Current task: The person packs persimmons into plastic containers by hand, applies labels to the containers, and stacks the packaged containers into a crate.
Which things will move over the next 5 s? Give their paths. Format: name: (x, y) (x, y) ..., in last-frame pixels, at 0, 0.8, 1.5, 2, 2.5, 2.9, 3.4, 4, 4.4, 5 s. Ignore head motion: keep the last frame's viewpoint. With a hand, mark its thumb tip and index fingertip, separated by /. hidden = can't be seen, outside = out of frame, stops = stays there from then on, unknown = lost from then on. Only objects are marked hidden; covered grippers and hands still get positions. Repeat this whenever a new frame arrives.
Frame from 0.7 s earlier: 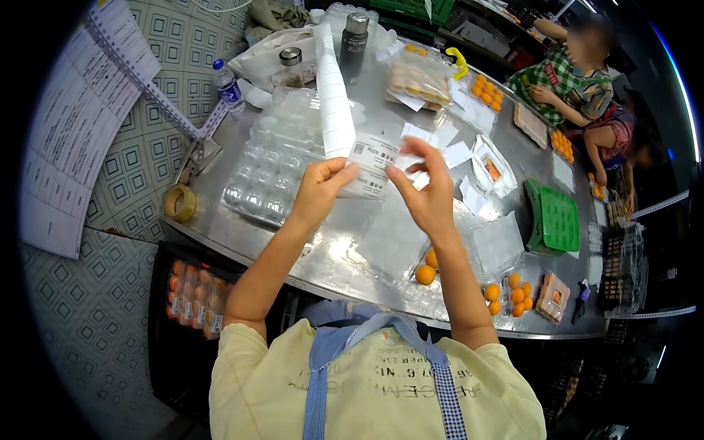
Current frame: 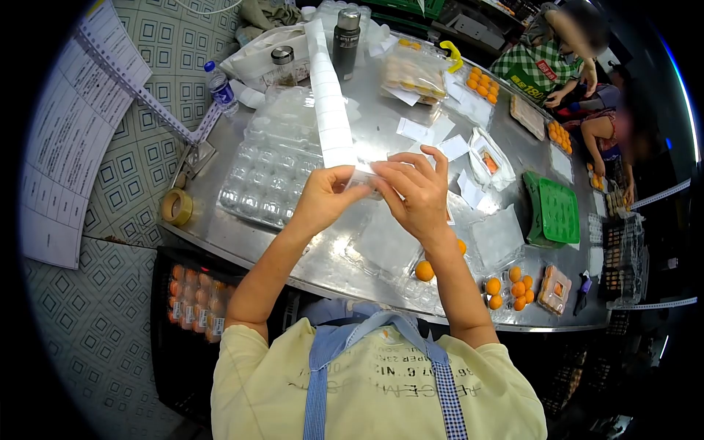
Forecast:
long white label strip: (330, 99) (304, 107) (311, 145) stops
small white barcode label: (366, 174) (428, 176) (453, 277) (518, 365) (541, 359) (564, 313) (563, 304) (564, 303) (567, 304) (569, 306)
left hand: (369, 188)/(372, 181) (294, 191)/(301, 176) (390, 293)/(399, 266) (504, 368)/(509, 369) (535, 354)/(532, 352) (557, 311)/(554, 310) (560, 303)/(556, 304) (557, 302)/(553, 303) (562, 300)/(558, 292) (558, 304)/(554, 294)
right hand: (378, 177)/(382, 170) (441, 180)/(435, 178) (458, 271)/(454, 267) (514, 357)/(508, 354) (539, 359)/(536, 357) (563, 317)/(560, 316) (563, 305)/(561, 306) (564, 304)/(563, 306) (564, 302)/(569, 298) (567, 303)/(559, 300)

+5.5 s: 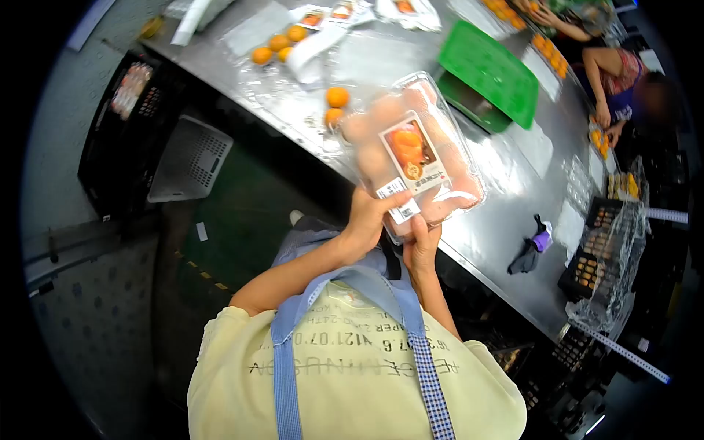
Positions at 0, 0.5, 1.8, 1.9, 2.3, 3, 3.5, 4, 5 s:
small white barcode label: (397, 200) (208, 169) hidden hidden (138, 107) (135, 95) (135, 95) hidden hidden
closed clear box of persimmons: (411, 154) (195, 134) (151, 102) (152, 101) (147, 98) (141, 84) (141, 84) hidden hidden
curled white backing paper: (312, 49) (312, 49) (312, 49) (312, 49) (312, 49) (317, 49) (327, 11) (337, 25) (337, 25)
open clear container with seven persimmons: (339, 110) (339, 110) (339, 110) (339, 110) (339, 110) (339, 110) (339, 110) (339, 110) (373, 120)
left hand: (408, 193)/(399, 170) (157, 164)/(176, 148) (142, 98)/(138, 89) (142, 99)/(138, 88) (138, 84)/(134, 74) (177, 51)/(178, 45) (224, 60)/(227, 52) (286, 39)/(291, 35) (317, 73)/(321, 73)
right hand: (417, 216)/(427, 193) (214, 167)/(221, 159) (183, 88)/(187, 89) (185, 89)/(188, 89) (208, 77)/(212, 77) (311, 41)/(320, 49) (312, 3)/(309, 8) (351, 70)/(355, 68) (436, 133)/(435, 129)

